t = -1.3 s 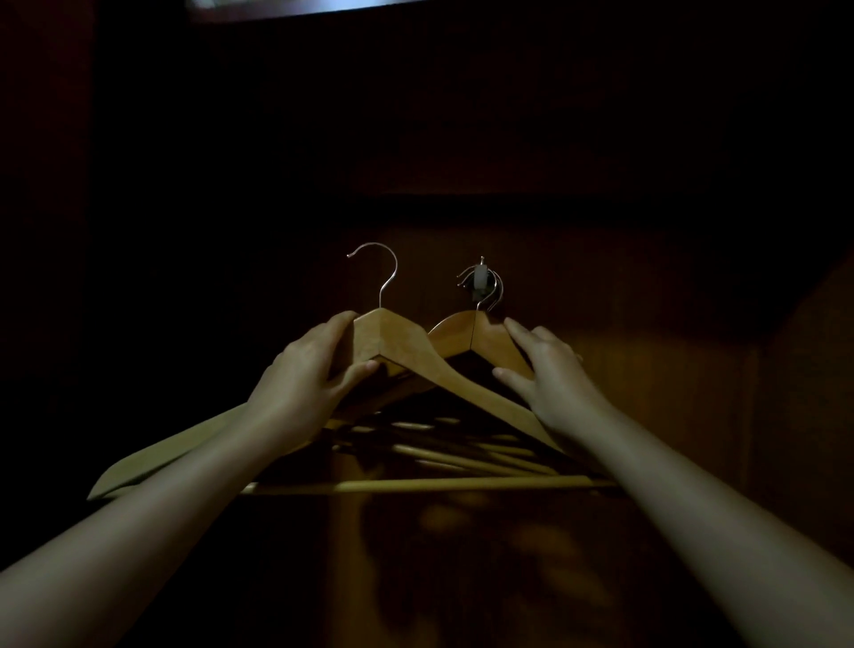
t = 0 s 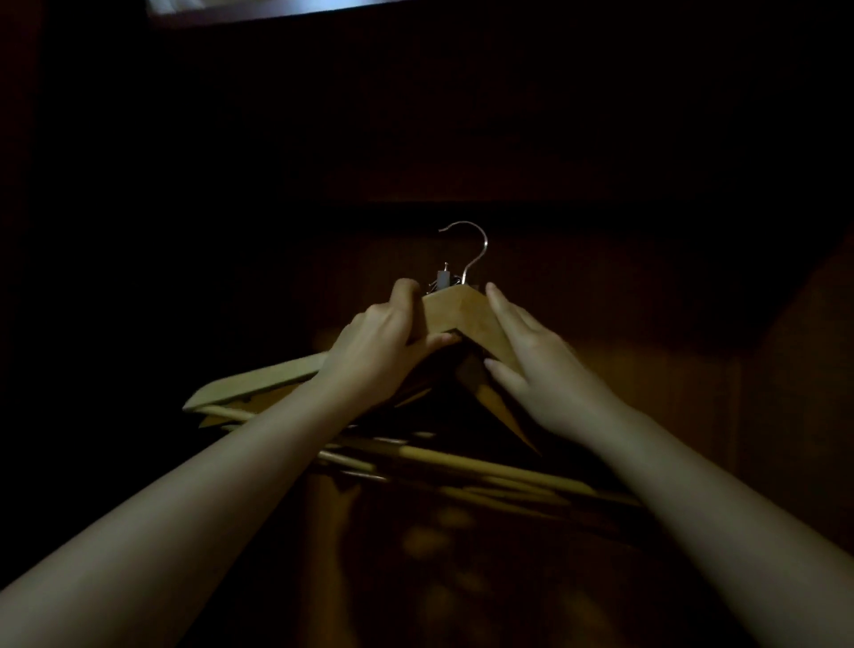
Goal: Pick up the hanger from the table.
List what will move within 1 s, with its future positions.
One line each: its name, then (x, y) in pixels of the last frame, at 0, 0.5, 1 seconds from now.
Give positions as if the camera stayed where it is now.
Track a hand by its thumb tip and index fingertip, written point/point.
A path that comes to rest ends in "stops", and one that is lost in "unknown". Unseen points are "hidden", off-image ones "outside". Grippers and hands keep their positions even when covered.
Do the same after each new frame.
wooden hanger with metal hook: (454, 314) (448, 344) (432, 359)
left hand: (448, 327)/(421, 275) (445, 354)/(427, 303) (422, 382)/(399, 341)
right hand: (479, 359)/(483, 273) (469, 388)/(478, 307) (449, 397)/(461, 322)

